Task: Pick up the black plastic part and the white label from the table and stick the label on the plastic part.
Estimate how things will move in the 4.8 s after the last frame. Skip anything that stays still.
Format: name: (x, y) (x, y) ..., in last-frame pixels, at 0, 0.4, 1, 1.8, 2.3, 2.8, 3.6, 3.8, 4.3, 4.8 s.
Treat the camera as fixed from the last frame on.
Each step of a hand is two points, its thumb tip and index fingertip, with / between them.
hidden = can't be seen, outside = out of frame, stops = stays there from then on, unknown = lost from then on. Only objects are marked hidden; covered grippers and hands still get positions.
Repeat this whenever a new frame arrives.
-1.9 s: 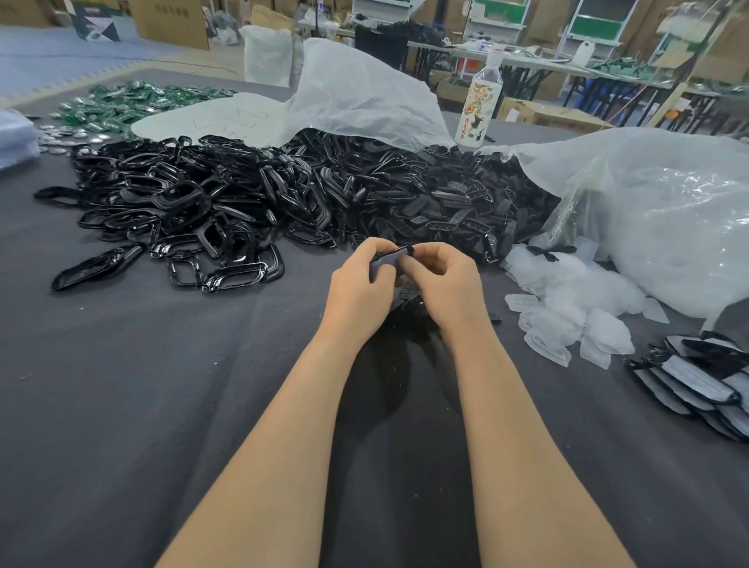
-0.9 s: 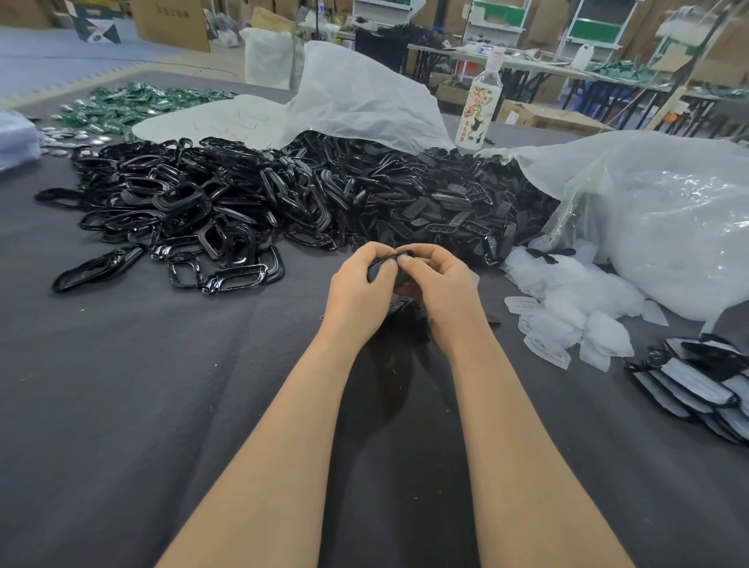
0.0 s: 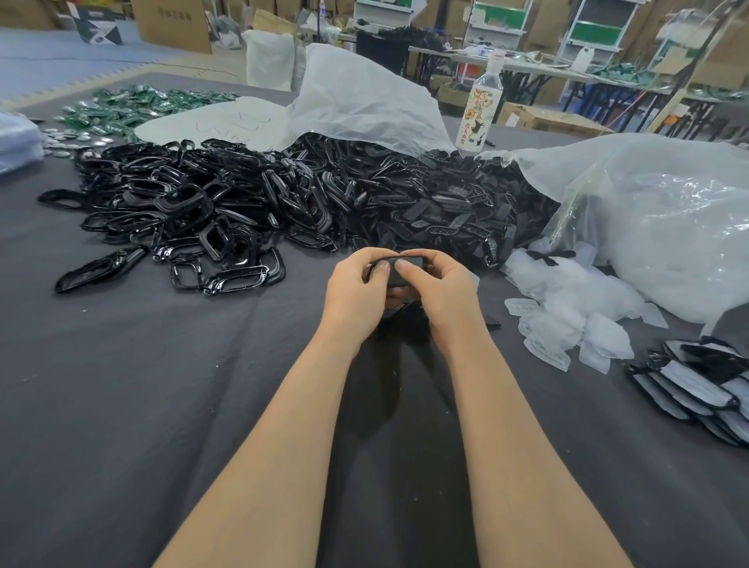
black plastic part with label: (396, 271) (396, 270) (394, 264) (392, 270) (391, 274) (389, 274) (394, 273) (396, 272) (387, 259) (379, 247)
left hand: (381, 264)/(403, 257) (381, 263)/(401, 256) (382, 264)/(382, 251) (383, 273)/(380, 256) (385, 275)/(383, 259) (377, 276)/(379, 265) (383, 273)/(381, 265) (387, 277)/(385, 263) (363, 265)/(358, 262) (353, 258)/(351, 244)
right hand: (395, 265)/(397, 255) (408, 263)/(397, 256) (408, 261)/(400, 254) (409, 264)/(407, 253) (403, 271)/(405, 261) (404, 274)/(402, 262) (405, 276)/(405, 267) (406, 275)/(405, 267) (404, 265)/(404, 249) (404, 247)/(406, 237)

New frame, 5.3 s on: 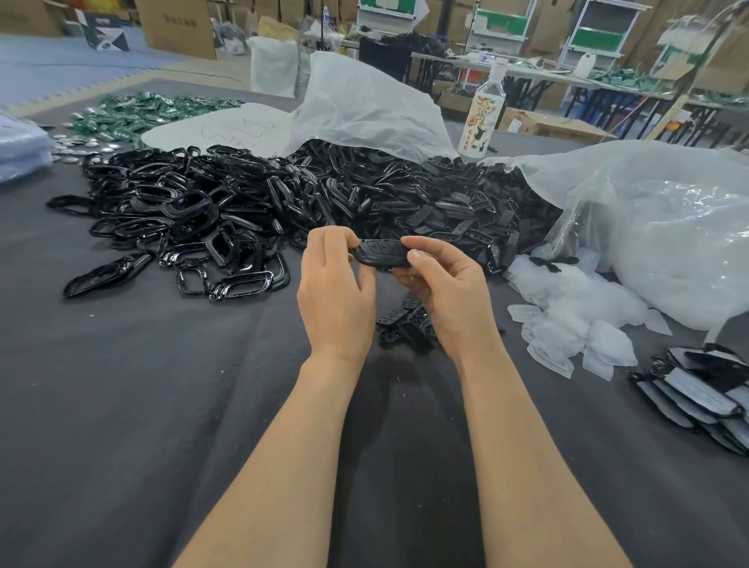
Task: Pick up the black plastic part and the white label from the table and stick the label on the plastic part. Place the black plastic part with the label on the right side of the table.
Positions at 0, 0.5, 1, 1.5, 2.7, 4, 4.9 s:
black plastic part with label: (382, 253) (404, 260) (400, 271) (398, 276) (704, 343) hidden hidden
left hand: (360, 262)/(355, 247) (392, 268)/(388, 271) (384, 274)/(391, 269) (377, 268)/(383, 265) (674, 324)/(666, 313) (269, 252)/(270, 235) (368, 265)/(378, 255)
right hand: (409, 254)/(399, 241) (414, 260)/(410, 256) (413, 270)/(413, 260) (416, 270)/(410, 266) (725, 351)/(727, 346) (308, 269)/(302, 246) (398, 277)/(372, 259)

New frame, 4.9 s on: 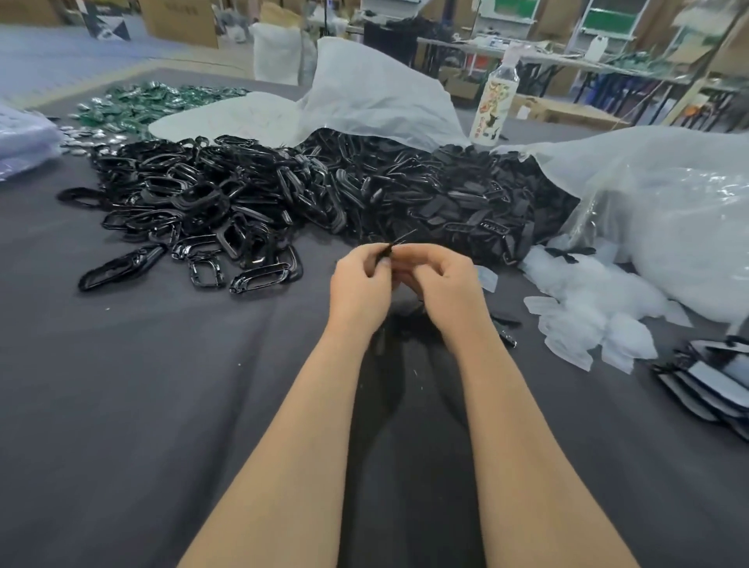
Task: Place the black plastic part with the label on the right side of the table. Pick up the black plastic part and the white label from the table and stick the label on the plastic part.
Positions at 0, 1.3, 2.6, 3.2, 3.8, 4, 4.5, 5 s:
black plastic part: (390, 251) (405, 252) (408, 249) (408, 257) (412, 265) (403, 263) stops
translucent white label: (485, 278) (485, 278) (485, 278) (485, 278) (485, 278) (485, 277) (485, 277) (444, 247)
left hand: (383, 257)/(394, 246) (363, 253)/(368, 246) (399, 258)/(403, 249) (392, 251)/(402, 254) (398, 259)/(398, 256) (384, 261)/(390, 259) (383, 258)/(387, 254) (381, 256)/(382, 250)
right hand: (414, 269)/(388, 251) (441, 245)/(444, 243) (417, 251)/(412, 249) (416, 250)/(421, 252) (430, 257)/(431, 259) (477, 254)/(467, 255) (494, 271)/(495, 265) (442, 253)/(448, 253)

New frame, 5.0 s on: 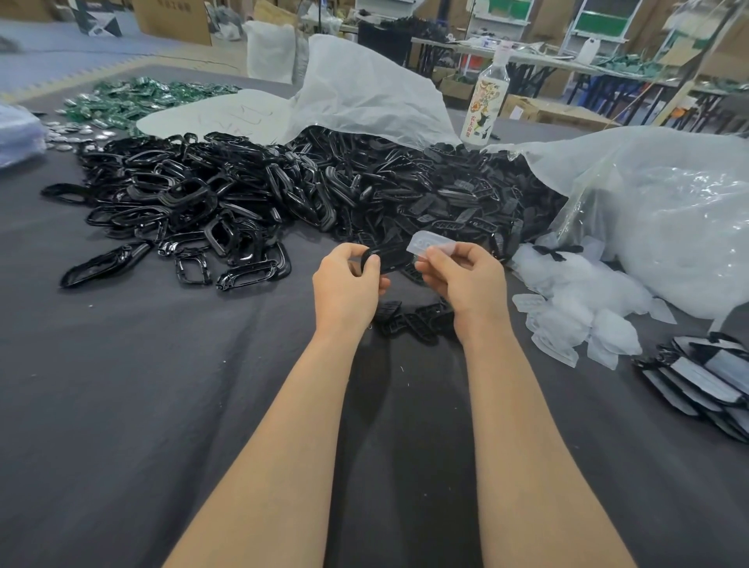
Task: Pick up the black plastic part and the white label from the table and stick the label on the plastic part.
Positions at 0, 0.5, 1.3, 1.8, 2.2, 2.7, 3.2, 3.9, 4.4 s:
translucent white label: (431, 245) (431, 243) (434, 242) (437, 246) (418, 255) (401, 251) (403, 256) stops
left hand: (369, 253)/(370, 247) (366, 255)/(368, 251) (366, 255)/(370, 252) (365, 256)/(367, 251) (365, 254)/(368, 249) (368, 256)/(374, 244) (376, 248)/(391, 241) (393, 257)/(390, 246) (395, 259)/(390, 251)
right hand: (430, 250)/(436, 250) (442, 241)/(424, 248) (432, 250)/(441, 236) (428, 251)/(449, 224) (438, 247)/(431, 242) (420, 242)/(419, 243) (422, 247)/(421, 246) (419, 244)/(420, 242) (422, 248)/(428, 242)

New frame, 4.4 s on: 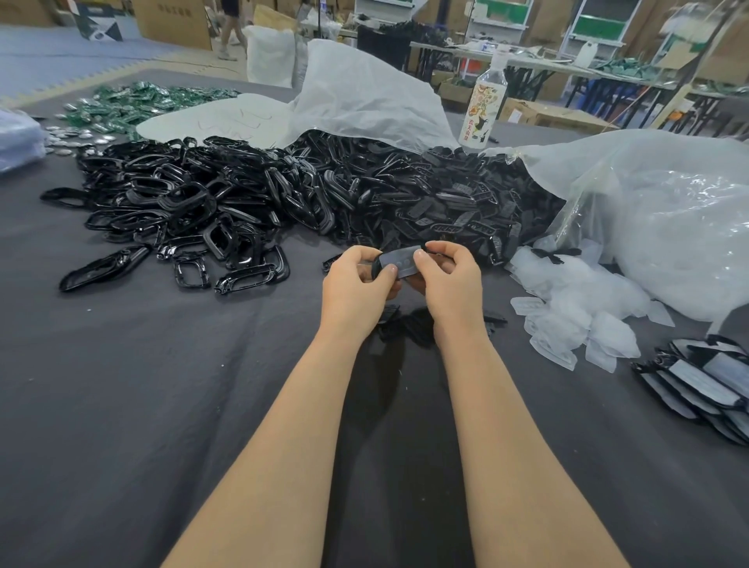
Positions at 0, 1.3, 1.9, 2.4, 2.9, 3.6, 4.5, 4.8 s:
black plastic part: (398, 263) (387, 258) (389, 258) (378, 257) (389, 257) (395, 263) stops
translucent white label: (400, 262) (386, 253) (390, 252) (378, 251) (391, 254) (396, 262) stops
left hand: (393, 263)/(388, 254) (386, 257)/(385, 251) (392, 253)/(391, 254) (381, 248)/(376, 246) (392, 255)/(396, 253) (392, 265)/(395, 254) stops
right hand: (419, 251)/(425, 245) (403, 250)/(405, 240) (399, 250)/(406, 244) (395, 249)/(394, 244) (412, 247)/(410, 245) (410, 259)/(411, 250) (412, 253)/(406, 252) (408, 257)/(399, 255)

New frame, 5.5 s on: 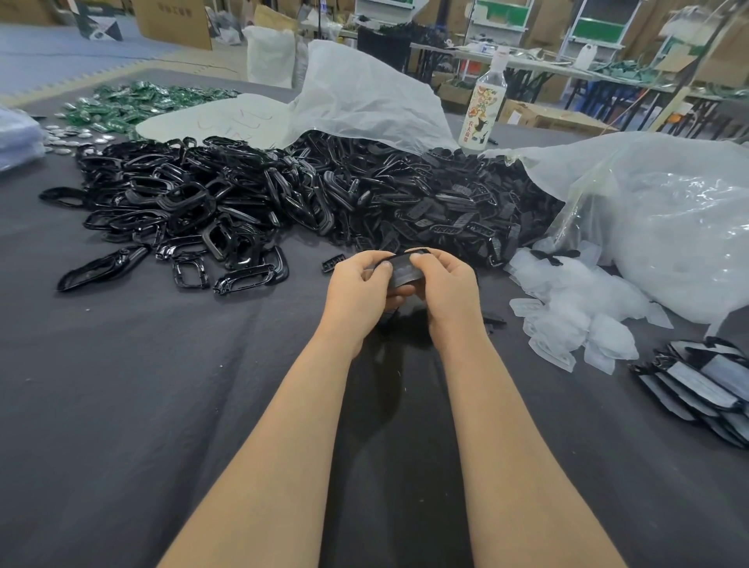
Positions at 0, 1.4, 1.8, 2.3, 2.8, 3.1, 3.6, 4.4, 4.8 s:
left hand: (386, 262)/(398, 253) (390, 264)/(395, 258) (382, 266)/(385, 256) (386, 260)/(385, 256) (388, 263)/(393, 262) (379, 258)/(382, 250) (392, 263)/(394, 261) stops
right hand: (413, 258)/(403, 257) (407, 267)/(412, 258) (406, 270)/(408, 259) (407, 268)/(412, 252) (397, 259)/(398, 254) (393, 256)/(397, 254) (403, 255)/(400, 255) (399, 255)/(396, 250) (395, 254)/(391, 247)

